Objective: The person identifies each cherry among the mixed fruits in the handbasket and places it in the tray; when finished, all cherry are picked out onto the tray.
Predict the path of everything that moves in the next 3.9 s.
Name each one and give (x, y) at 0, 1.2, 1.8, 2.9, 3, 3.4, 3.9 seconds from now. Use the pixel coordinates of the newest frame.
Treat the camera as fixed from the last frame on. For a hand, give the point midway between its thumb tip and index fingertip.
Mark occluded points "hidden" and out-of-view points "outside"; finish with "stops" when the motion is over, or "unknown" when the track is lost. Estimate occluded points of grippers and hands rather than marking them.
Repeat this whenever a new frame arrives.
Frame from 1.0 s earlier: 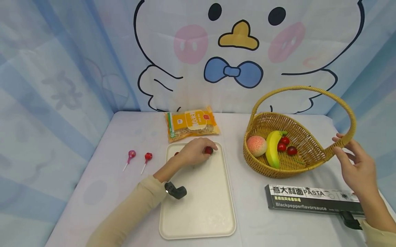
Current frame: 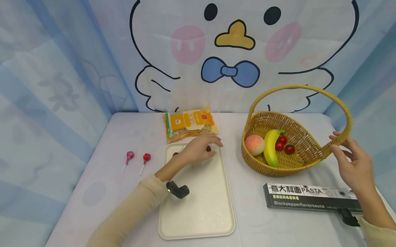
left hand: (220, 149) (250, 140) (282, 145) (304, 140) (305, 138) (314, 134) (317, 140)

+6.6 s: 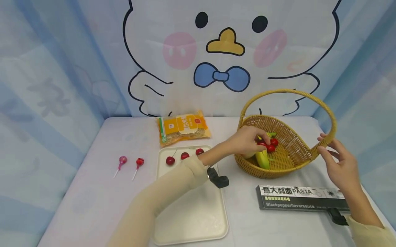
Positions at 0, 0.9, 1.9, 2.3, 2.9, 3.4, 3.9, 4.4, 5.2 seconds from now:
dark red cherry: (262, 145) (243, 148) (205, 159) (202, 166) (199, 170) (199, 170) (200, 168) (200, 168) hidden
left hand: (267, 147) (247, 150) (211, 161) (208, 167) (206, 173) (206, 172) (208, 169) (213, 166) (233, 161)

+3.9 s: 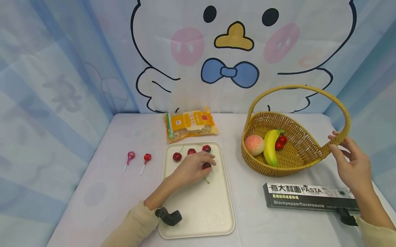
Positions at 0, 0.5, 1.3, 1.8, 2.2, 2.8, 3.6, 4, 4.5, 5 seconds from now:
left hand: (214, 166) (220, 163) (240, 158) (255, 153) (270, 147) (283, 145) (305, 138) (306, 142) (300, 152) (293, 154)

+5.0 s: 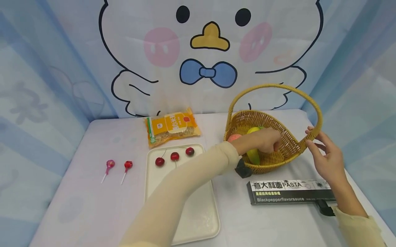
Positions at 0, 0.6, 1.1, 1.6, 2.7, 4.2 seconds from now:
red cherry: hidden (267, 147) (258, 144) (246, 145) (225, 147) (177, 166)
left hand: (273, 151) (270, 151) (261, 148) (252, 148) (231, 151) (184, 167)

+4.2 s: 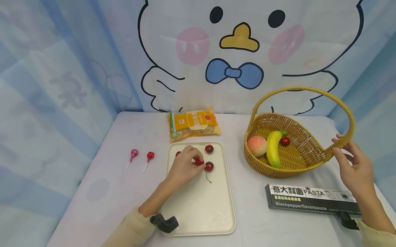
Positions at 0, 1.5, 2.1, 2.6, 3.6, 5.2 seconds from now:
left hand: (205, 164) (205, 163) (226, 155) (247, 154) (294, 157) (310, 134)

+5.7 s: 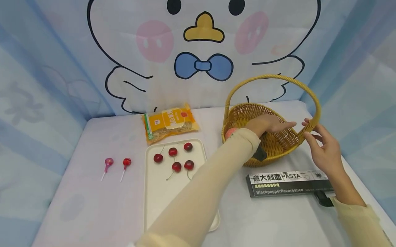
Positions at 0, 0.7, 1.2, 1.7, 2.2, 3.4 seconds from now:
dark red cherry: hidden hidden hidden (263, 128) (245, 137) hidden

